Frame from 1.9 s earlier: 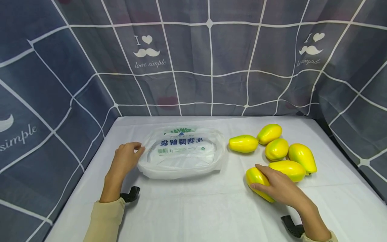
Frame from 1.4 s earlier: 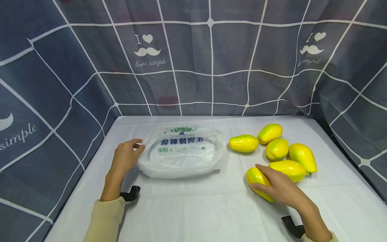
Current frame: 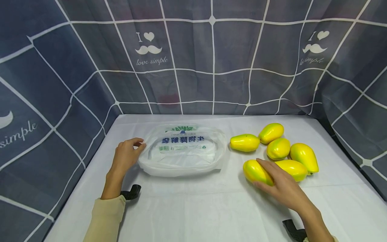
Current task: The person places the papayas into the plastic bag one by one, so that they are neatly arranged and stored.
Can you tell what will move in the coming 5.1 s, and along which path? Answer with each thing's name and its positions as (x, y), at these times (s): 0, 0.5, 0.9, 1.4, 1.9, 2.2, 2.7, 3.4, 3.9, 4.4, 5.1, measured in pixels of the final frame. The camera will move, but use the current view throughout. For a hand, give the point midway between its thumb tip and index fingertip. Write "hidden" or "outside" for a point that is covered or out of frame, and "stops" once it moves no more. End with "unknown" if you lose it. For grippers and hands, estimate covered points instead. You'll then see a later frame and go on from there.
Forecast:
yellow papaya: (258, 173) (253, 165) (247, 162) (231, 152) (206, 146) (189, 146) (175, 138) (166, 137) (166, 136) (166, 139) (167, 141)
right hand: (255, 172) (253, 166) (247, 164) (232, 154) (206, 150) (189, 150) (175, 140) (165, 137) (165, 135) (165, 138) (169, 140)

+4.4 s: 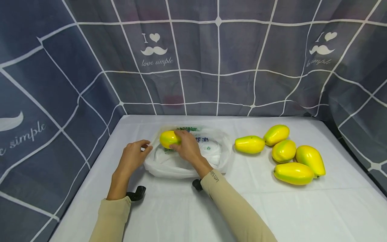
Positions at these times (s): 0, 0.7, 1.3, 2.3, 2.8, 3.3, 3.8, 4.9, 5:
right hand: (170, 139) (174, 141) (175, 140) (182, 142) (182, 142) (190, 142) (206, 145) (248, 138) (248, 138)

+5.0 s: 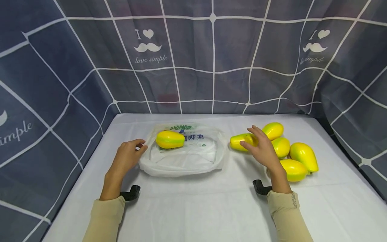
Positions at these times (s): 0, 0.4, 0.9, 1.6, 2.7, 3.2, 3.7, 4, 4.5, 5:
yellow papaya: (243, 142) (242, 142) (242, 143) (241, 143) (239, 136) (231, 133) (218, 138) (208, 143) (198, 148) (184, 145)
right hand: (244, 136) (243, 140) (244, 143) (243, 142) (243, 135) (235, 134) (221, 140) (211, 144) (200, 150) (187, 147)

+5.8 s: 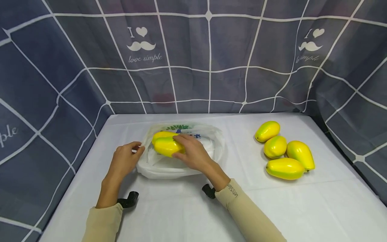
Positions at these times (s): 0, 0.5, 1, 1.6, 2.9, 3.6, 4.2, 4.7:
yellow papaya: (168, 147) (163, 149) (161, 151) (161, 149) (164, 149) stops
right hand: (170, 147) (164, 149) (162, 151) (164, 149) (170, 147) (202, 141) (232, 135) (249, 131)

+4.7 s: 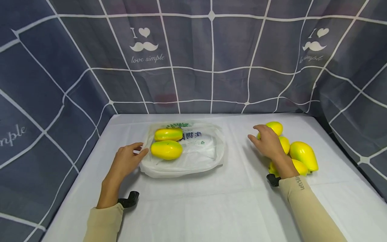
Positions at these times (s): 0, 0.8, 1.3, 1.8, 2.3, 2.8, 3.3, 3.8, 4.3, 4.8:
yellow papaya: (272, 129) (267, 129) (260, 137) (258, 136) (255, 136) stops
right hand: (252, 131) (264, 128) (261, 126) (259, 130) (256, 131) (255, 132) (252, 135) stops

